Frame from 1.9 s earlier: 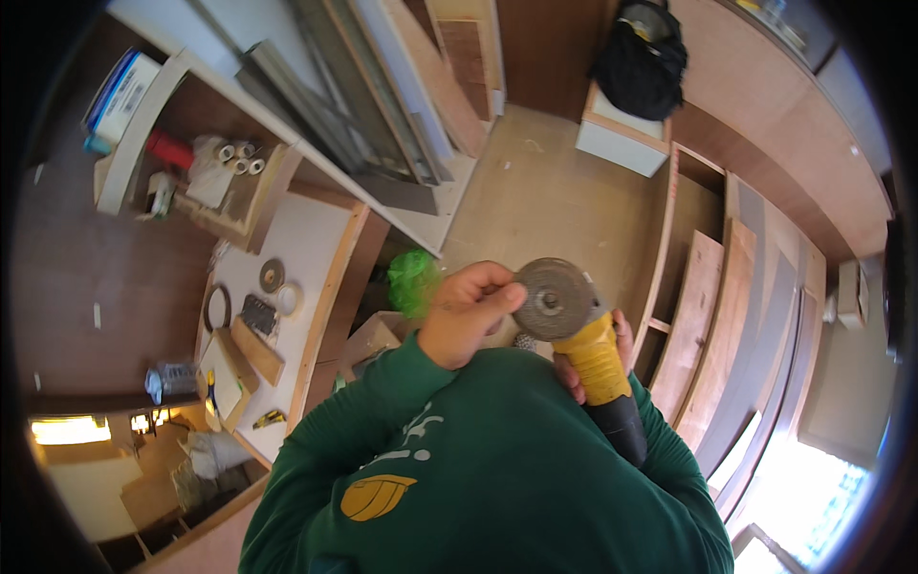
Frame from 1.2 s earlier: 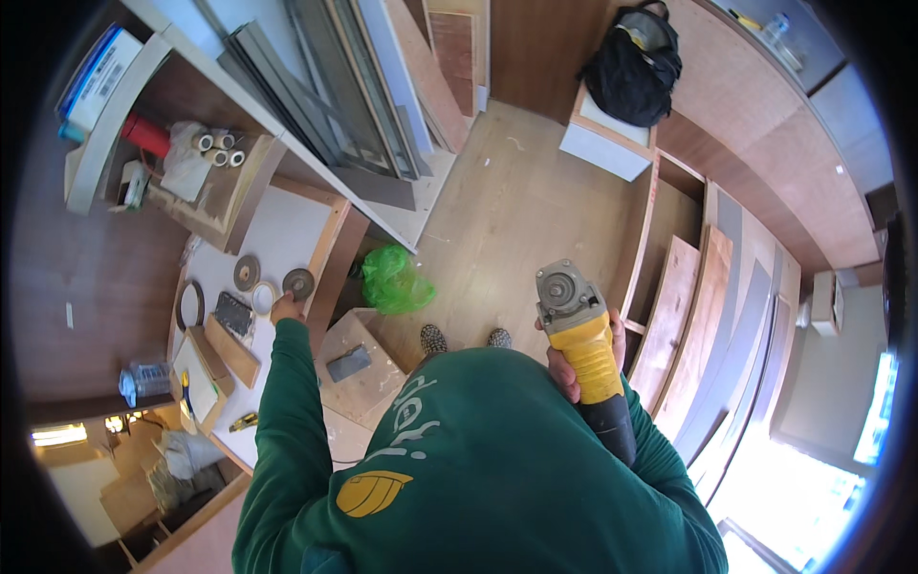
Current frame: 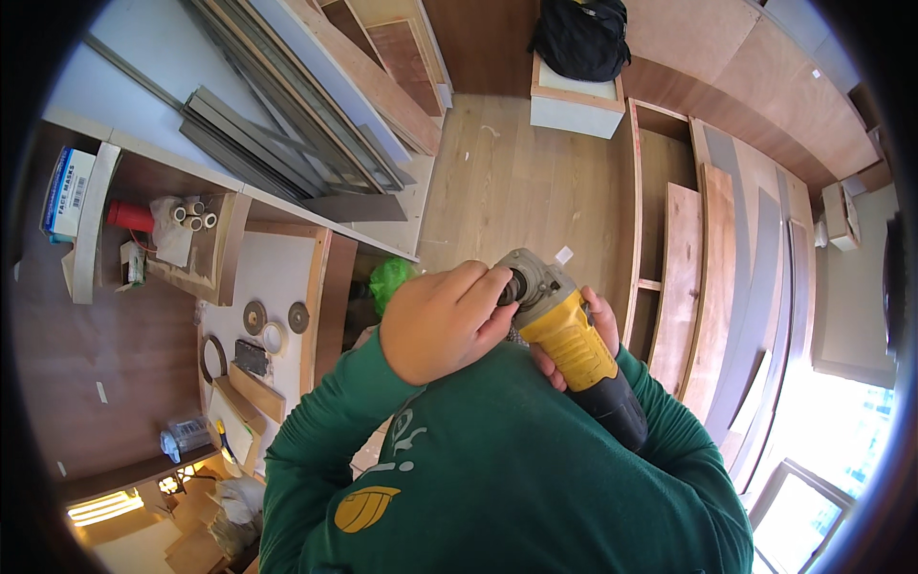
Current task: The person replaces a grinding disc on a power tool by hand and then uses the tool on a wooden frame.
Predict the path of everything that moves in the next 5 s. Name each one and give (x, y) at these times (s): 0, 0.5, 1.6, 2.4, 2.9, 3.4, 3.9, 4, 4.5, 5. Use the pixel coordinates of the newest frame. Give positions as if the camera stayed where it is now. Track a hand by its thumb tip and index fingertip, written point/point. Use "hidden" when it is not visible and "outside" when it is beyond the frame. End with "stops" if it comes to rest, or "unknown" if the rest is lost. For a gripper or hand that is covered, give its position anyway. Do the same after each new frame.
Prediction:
yellow angle grinder: (572, 344) (577, 340) (572, 344) (570, 345) (571, 344) (582, 337) (587, 326) (587, 326) (571, 319) (563, 313)
silver inner flange washer: (511, 286) (484, 285) (511, 287) (510, 286) (513, 286) (541, 276) (547, 266) (548, 264) (534, 263) (528, 258)
dark metal lock nut: hidden (435, 312) hidden hidden hidden hidden (406, 316) hidden hidden hidden
left hand: (503, 308)/(504, 274) (480, 312)/(476, 272) (501, 311)/(511, 271) (503, 307)/(512, 271) (505, 306)/(510, 266) (446, 279)/(455, 282) (394, 293)/(406, 287) (396, 305)/(400, 297) (317, 312)/(302, 324) (309, 311)/(298, 323)
right hand: (595, 280)/(530, 325) (597, 279)/(530, 319) (595, 282)/(531, 326) (589, 283)/(529, 329) (590, 285)/(528, 325) (607, 282)/(527, 314) (607, 273)/(532, 307) (604, 270)/(531, 306) (590, 266)/(518, 305) (585, 263)/(513, 300)

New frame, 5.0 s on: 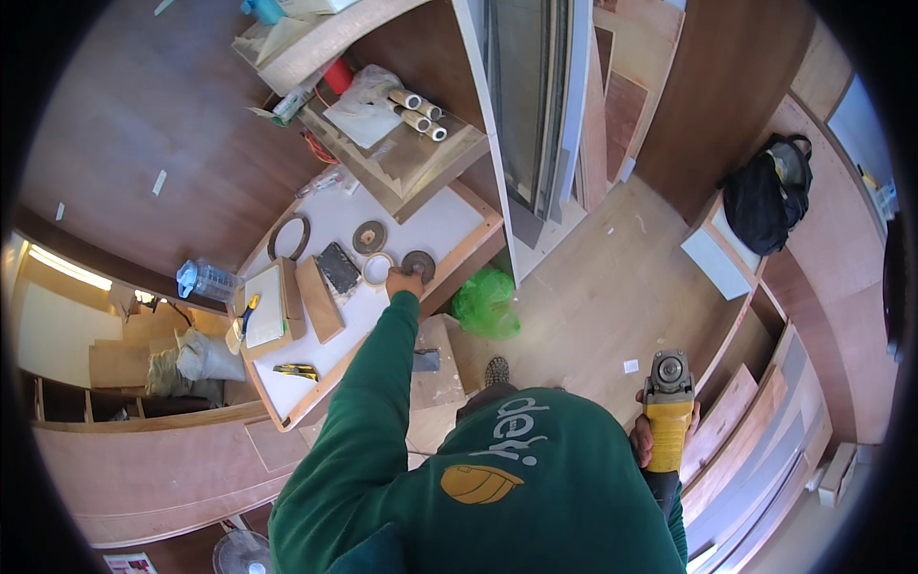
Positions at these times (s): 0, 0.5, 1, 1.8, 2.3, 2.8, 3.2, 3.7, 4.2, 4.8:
yellow angle grinder: (667, 423) (666, 422) (669, 450) (667, 454) (668, 449) stops
grinding disc: (417, 267) (585, 314) (695, 399) (695, 406) (694, 397) (687, 388) stops
dark metal lock nut: hidden hidden hidden hidden hidden hidden (581, 352) (660, 383) (683, 395) (677, 393)
left hand: (421, 269)/(401, 270) (562, 308)/(564, 293) (671, 383)/(674, 364) (669, 386)/(676, 366) (669, 381)/(674, 361) (618, 351)/(618, 344) (584, 370)/(599, 350) (658, 408)/(672, 370) (670, 421)/(689, 380) (669, 416)/(687, 377)
right hand: (701, 397)/(641, 392) (707, 391)/(638, 389) (707, 415)/(654, 414) (704, 419)/(654, 421) (703, 415)/(653, 417) (704, 413)/(657, 411) stops

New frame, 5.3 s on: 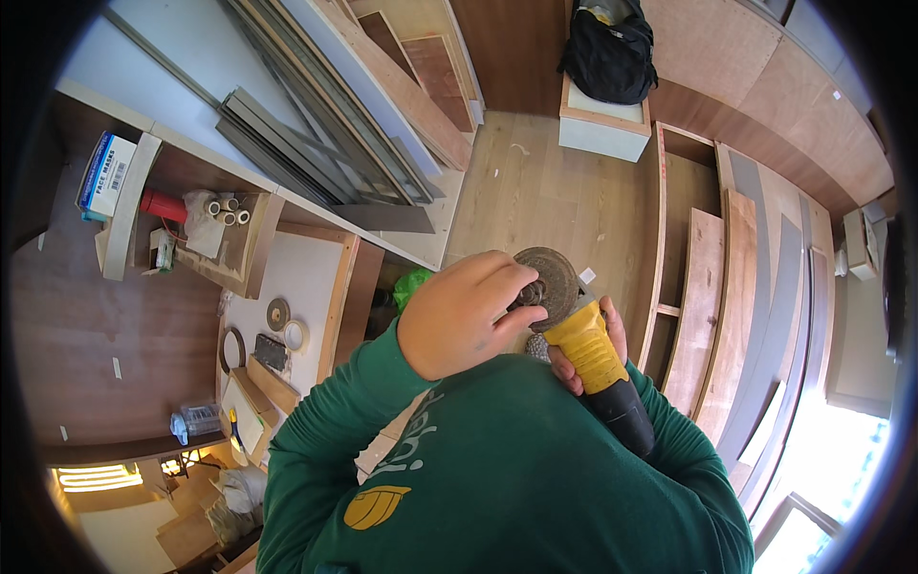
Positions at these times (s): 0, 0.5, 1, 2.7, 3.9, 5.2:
left hand: (536, 317)/(531, 276) (542, 312)/(539, 274) (530, 318)/(538, 275) (523, 315)/(530, 285) (528, 320)/(545, 290) (448, 252)/(436, 205)

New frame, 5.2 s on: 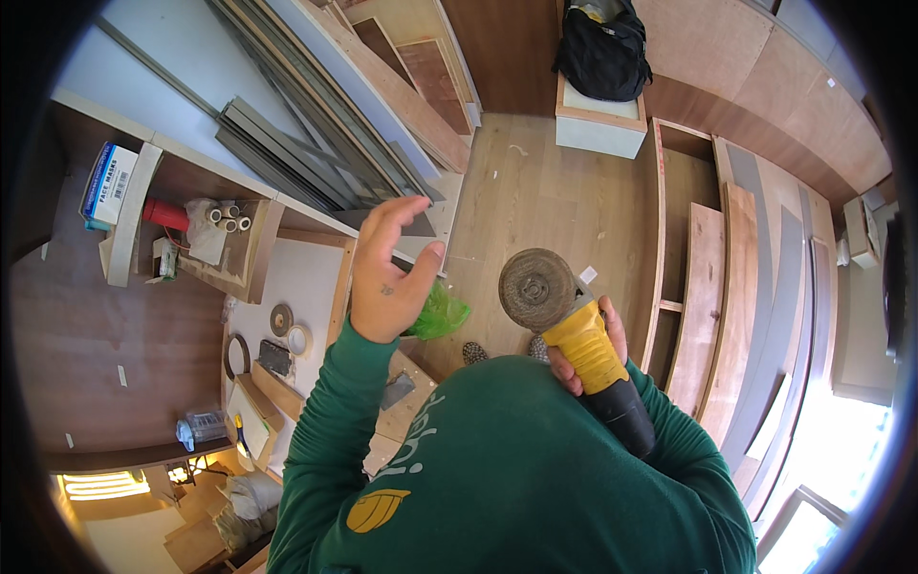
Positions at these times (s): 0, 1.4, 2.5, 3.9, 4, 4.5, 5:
yellow angle grinder: (588, 350) (608, 330) (590, 338) (555, 331) (558, 328) (560, 334) (553, 336)
grinding disc: (536, 288) (533, 280) (535, 305) (505, 288) (509, 286) (509, 299) (484, 305)
left hand: (444, 251)/(431, 205) (546, 315)/(534, 236) (544, 299)/(567, 264) (507, 307)/(540, 235) (513, 320)/(543, 230) (511, 305)/(567, 238) (484, 365)/(545, 242)
right hand: (613, 293)/(550, 331) (640, 239)/(566, 278) (621, 314)/(569, 301) (584, 321)/(528, 290) (589, 317)/(528, 285) (581, 336)/(541, 293) (584, 347)/(533, 265)

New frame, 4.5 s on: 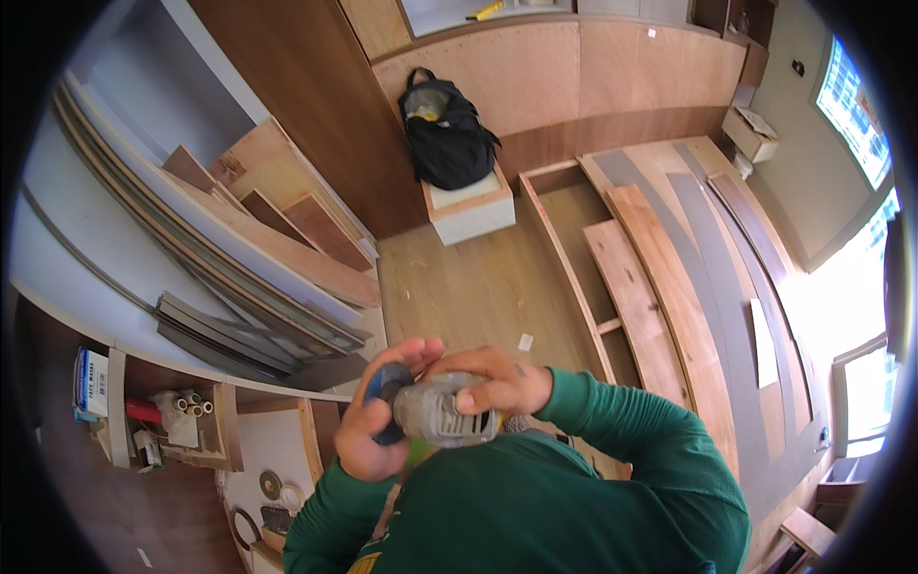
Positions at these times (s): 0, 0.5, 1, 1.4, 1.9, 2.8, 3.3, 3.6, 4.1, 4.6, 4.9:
yellow angle grinder: (449, 410) (427, 419) (401, 424) (436, 422) (504, 334) hidden hidden hidden (589, 424) (623, 488) (661, 459)
grinding disc: (384, 402) (349, 409) (317, 414) (358, 414) (445, 305) hidden hidden hidden hidden (614, 473) (661, 443)
left hand: (376, 405)/(417, 343) (360, 444)/(373, 360) (329, 467)/(328, 361) (370, 459)/(376, 371) (380, 317)/(383, 292) unknown
right hand: (458, 405)/(427, 387) (445, 413)/(400, 372) (418, 415)/(370, 372) (486, 438)/(406, 352) (508, 370)/(504, 341) (554, 390)/(563, 377) (552, 407)/(563, 394) (554, 413)/(566, 400) (583, 446)/(598, 440) (603, 497)/(612, 507) (636, 467)/(642, 478)

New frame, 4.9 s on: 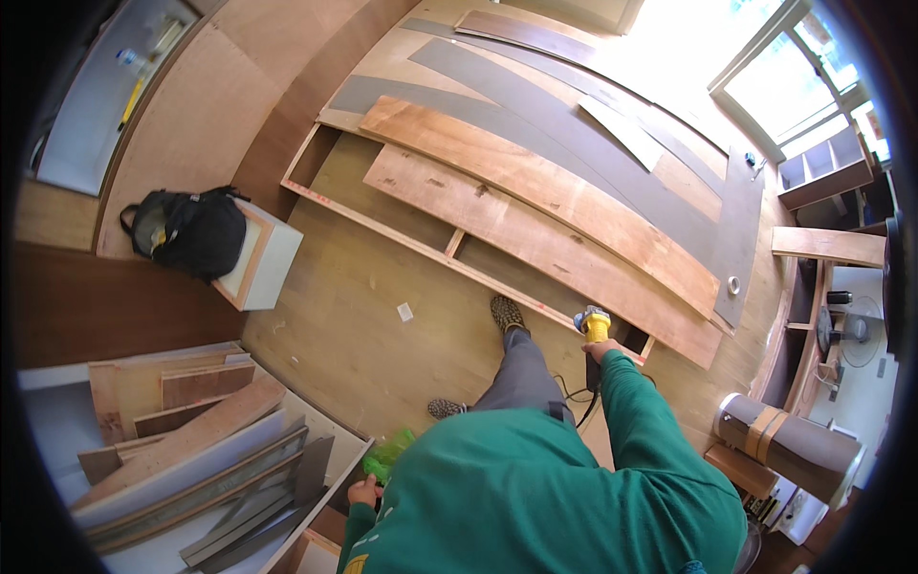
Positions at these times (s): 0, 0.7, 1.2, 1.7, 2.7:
yellow angle grinder: (597, 331) (566, 245) (574, 253) (578, 256) hidden
grinding disc: (582, 321) (551, 231) (555, 239) (557, 242) hidden
left hand: (375, 475)/(380, 484) (428, 449)/(424, 446) (436, 459)/(434, 460) (480, 462)/(480, 453) unknown
right hand: (581, 347)/(598, 347) (570, 276)/(579, 264) (581, 282)/(591, 268) (555, 362)/(555, 363) (367, 418)/(348, 404)

